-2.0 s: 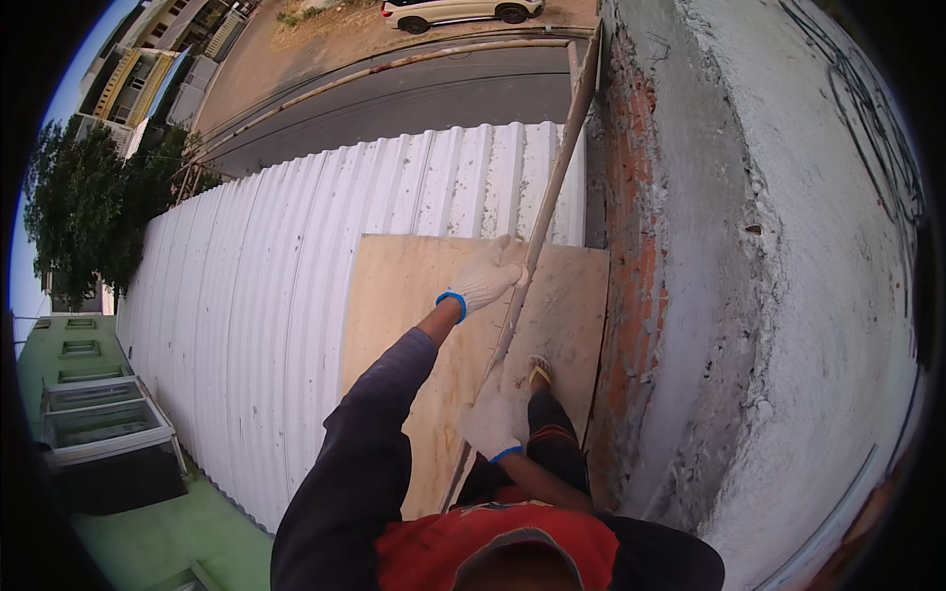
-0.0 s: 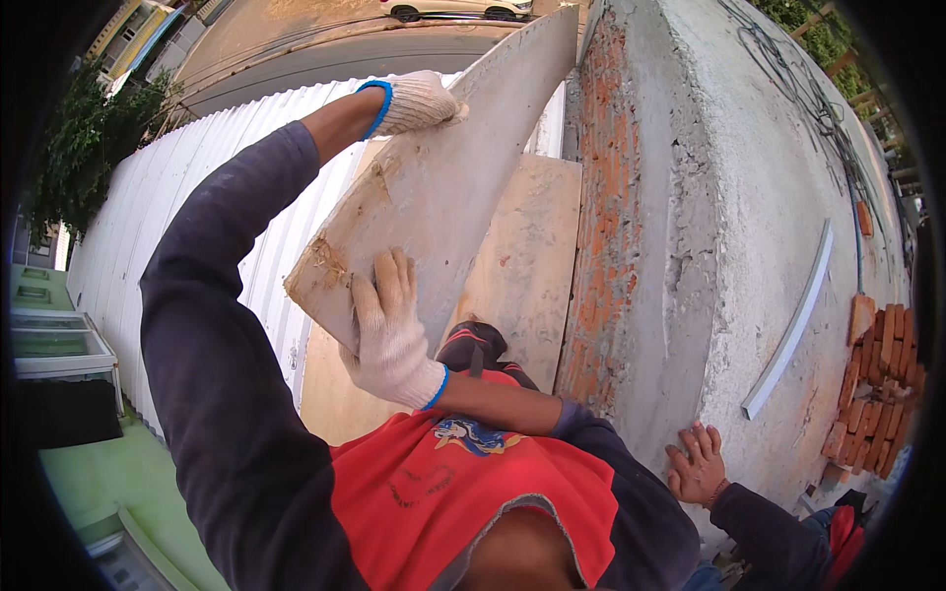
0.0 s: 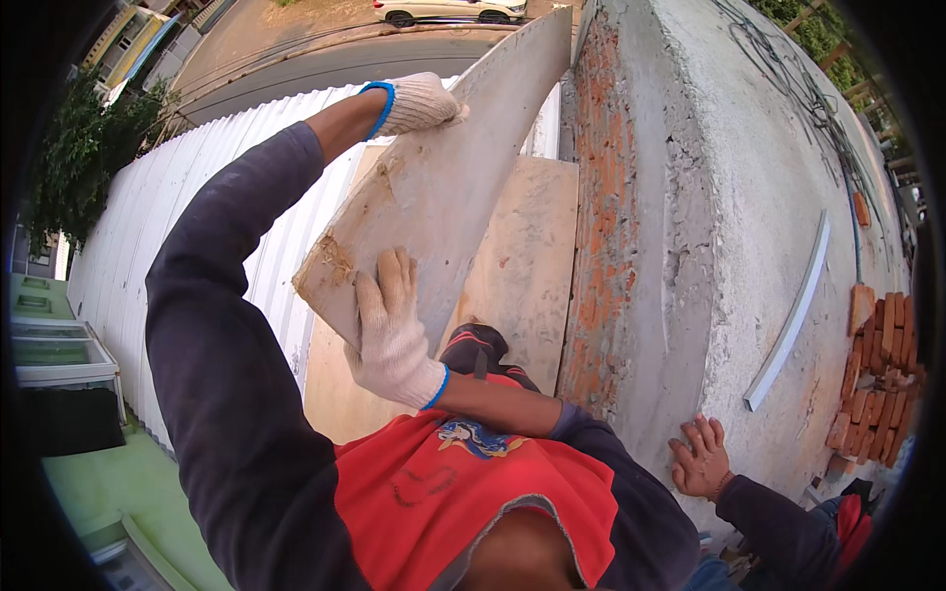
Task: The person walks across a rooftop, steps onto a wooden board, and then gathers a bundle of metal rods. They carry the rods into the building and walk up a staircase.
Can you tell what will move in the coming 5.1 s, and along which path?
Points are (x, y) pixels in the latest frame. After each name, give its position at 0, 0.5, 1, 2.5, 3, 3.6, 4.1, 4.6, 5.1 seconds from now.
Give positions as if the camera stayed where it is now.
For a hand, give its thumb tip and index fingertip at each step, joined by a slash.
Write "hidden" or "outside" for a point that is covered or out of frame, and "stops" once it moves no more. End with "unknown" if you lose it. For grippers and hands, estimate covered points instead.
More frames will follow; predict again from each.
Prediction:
long plywood board with nails: (458, 185) (525, 163) (635, 203) (579, 174) (559, 181) (542, 172) (543, 172) (530, 168) (537, 176)
left hand: (465, 110)/(429, 122) (486, 35)/(517, 52) (619, 92)/(623, 59) (574, 116)/(572, 121) (546, 156)/(544, 163) (521, 156)/(521, 163) (516, 146)/(515, 150) (498, 140)/(499, 142) (505, 141)/(507, 145)
right hand: (354, 331)/(360, 274) (501, 258)/(530, 188) (676, 307)/(740, 284) (577, 487)/(579, 488) (558, 487)/(546, 480) (581, 480)/(569, 477) (508, 381)/(489, 391) (482, 377)/(467, 386) (505, 358)/(493, 363)

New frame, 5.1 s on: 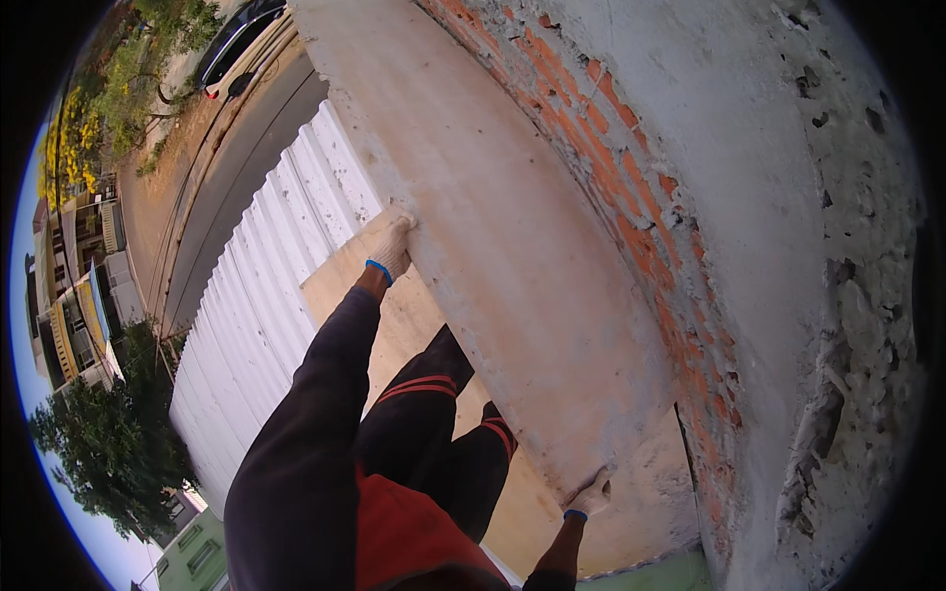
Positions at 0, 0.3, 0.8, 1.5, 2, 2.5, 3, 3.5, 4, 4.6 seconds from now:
long plywood board with nails: (495, 222) (494, 217) (495, 224) (481, 205) (488, 208) (499, 206) (496, 215) (504, 214) (494, 210) (495, 217)
left hand: (412, 217)/(419, 212) (418, 224)/(423, 221) (409, 222)/(408, 220) (396, 199)/(392, 193) (407, 212)/(398, 201) (426, 226)/(417, 219) (429, 230)/(423, 223) (451, 257)/(436, 247) (458, 269)/(451, 268) (429, 260)/(436, 259)
right hand: (606, 469)/(596, 470) (602, 451)/(596, 452) (585, 436)/(582, 437) (560, 405)/(558, 404) (560, 397)/(557, 399) (554, 383)/(552, 385) (549, 379)/(552, 384) (540, 356)/(558, 367) (586, 347)/(591, 357) (573, 366)/(581, 370)

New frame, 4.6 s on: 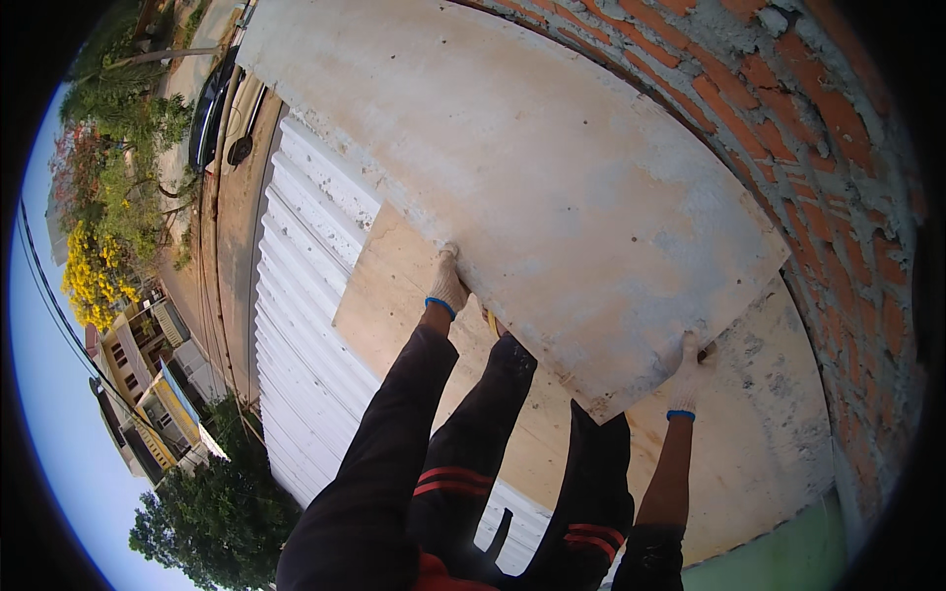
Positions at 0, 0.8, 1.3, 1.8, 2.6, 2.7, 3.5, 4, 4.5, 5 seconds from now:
long plywood board with nails: (517, 155) (362, 162) (244, 125) (348, 110) (436, 81) (433, 83) (495, 97) (556, 76) (529, 87) (458, 102)
left hand: (454, 243)/(465, 239) (338, 241)/(357, 240) (328, 152)/(351, 171) (398, 137)/(426, 142) (483, 350)/(487, 345) (476, 311)/(479, 307) (547, 219)/(569, 224) (565, 157)/(591, 145) (550, 168)/(575, 152) (481, 166)/(499, 154)
right hand: (691, 330)/(700, 331) (685, 416)/(738, 382) (468, 429)/(491, 349) (650, 350)/(644, 284) (667, 303)/(693, 285) (660, 317)/(688, 303) (729, 511)/(777, 464) (758, 460)/(787, 419) (734, 474)/(770, 430) (706, 345)/(750, 270)

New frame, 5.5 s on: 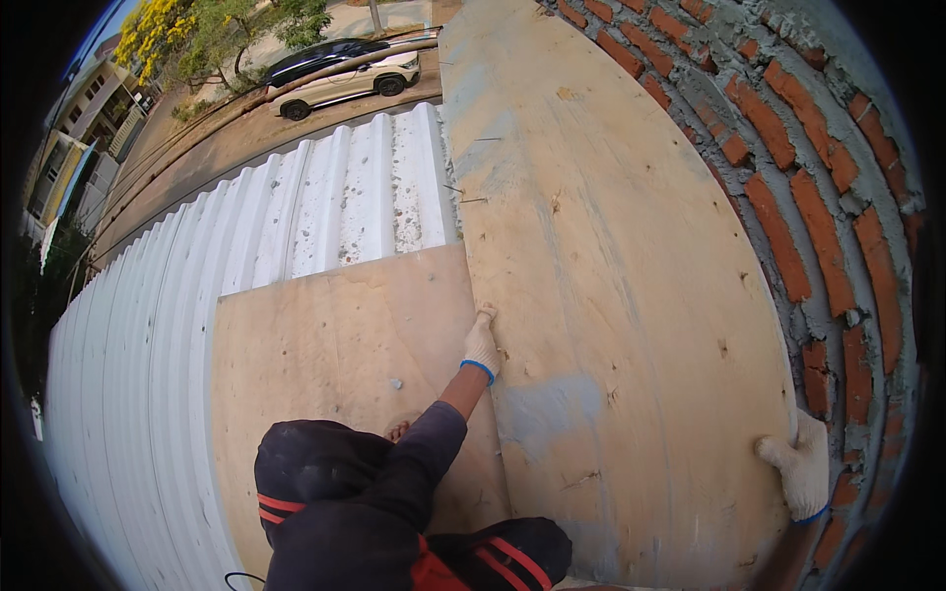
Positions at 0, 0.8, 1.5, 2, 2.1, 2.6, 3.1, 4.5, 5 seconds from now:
long plywood board with nails: (576, 236) (557, 229) (532, 248) (513, 250) (512, 251) (497, 253) (508, 275) (534, 290) (530, 232)
left hand: (492, 306)/(493, 305) (448, 286)/(454, 288) (434, 299)/(434, 296) (427, 304)/(428, 303) (432, 305)/(431, 305) (429, 310)/(431, 312) (425, 311)/(429, 312) (455, 342)/(428, 348) (307, 277)/(299, 293)
right hand: (761, 441)/(761, 414) (717, 399)/(740, 365) (690, 412)/(706, 383) (664, 410)/(676, 389) (663, 407)/(678, 390) (648, 435)/(667, 422) (587, 528)/(601, 527) (620, 542)/(639, 530) unknown

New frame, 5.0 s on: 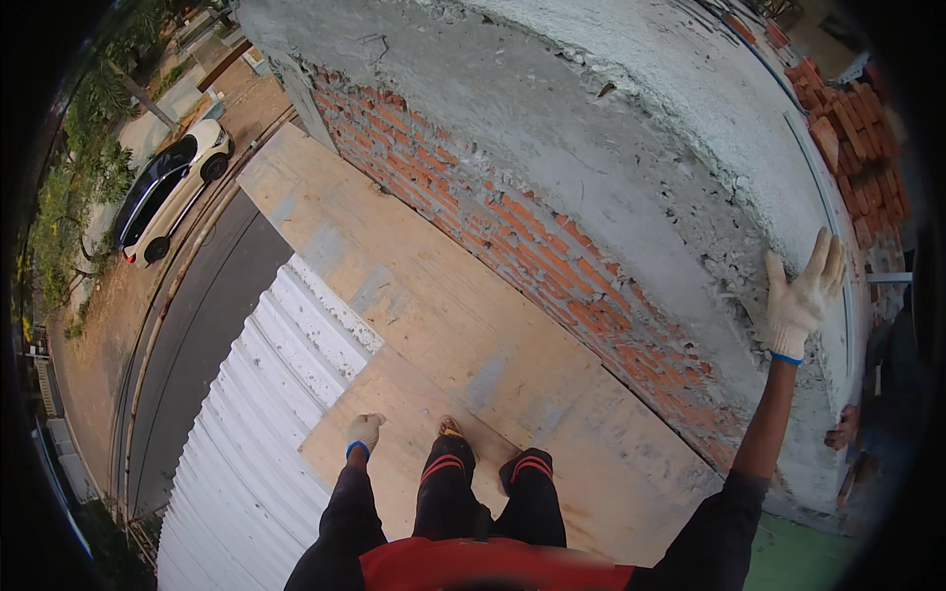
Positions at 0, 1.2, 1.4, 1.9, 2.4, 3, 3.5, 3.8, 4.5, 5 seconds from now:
left hand: (380, 416)/(374, 420) (712, 134)/(703, 104) (713, 129)/(701, 110) (708, 126)/(695, 96) (707, 131)/(694, 101) (711, 136)/(698, 106) (718, 154)/(705, 113) (718, 166)/(708, 123) (638, 122)/(646, 82) (650, 131)/(638, 89)
right hand: (775, 255)/(819, 232) (741, 244)/(764, 211) (746, 246)/(771, 214) (742, 246)/(767, 215) (734, 248)/(763, 216) (739, 253)/(765, 219) (772, 257)/(779, 227) (769, 246)/(787, 219) (777, 237)/(793, 233) (762, 264)/(782, 244)

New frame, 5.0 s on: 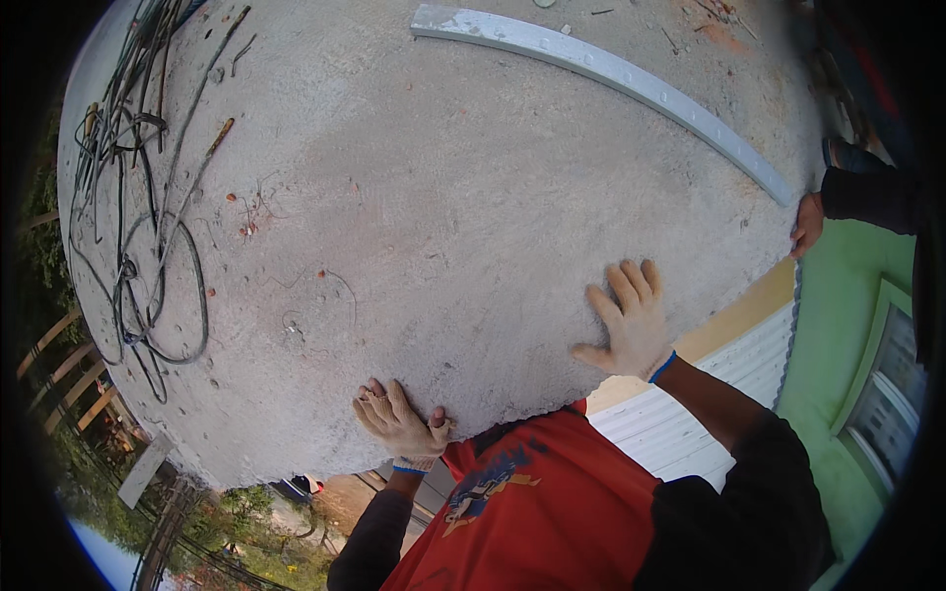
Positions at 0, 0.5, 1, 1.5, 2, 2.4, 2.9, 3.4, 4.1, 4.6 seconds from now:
silver metal straightedge bar: (628, 77) (628, 77) (628, 77) (628, 77) (628, 77) (628, 77) (628, 77) (628, 77) (578, 3) outside
left hand: (436, 410)/(386, 383) (435, 405)/(387, 377) (437, 399)/(390, 372) (442, 399)/(399, 374) (419, 406)/(372, 375) (516, 244)/(513, 133) unknown
right hand: (579, 351)/(590, 290) (569, 346)/(582, 290) (569, 341)/(580, 282) (574, 341)/(584, 285) (554, 347)/(562, 293) (545, 354)/(552, 301) (532, 356)/(537, 300) (545, 346)/(557, 293) (548, 290)/(585, 279) (558, 281)/(592, 270)

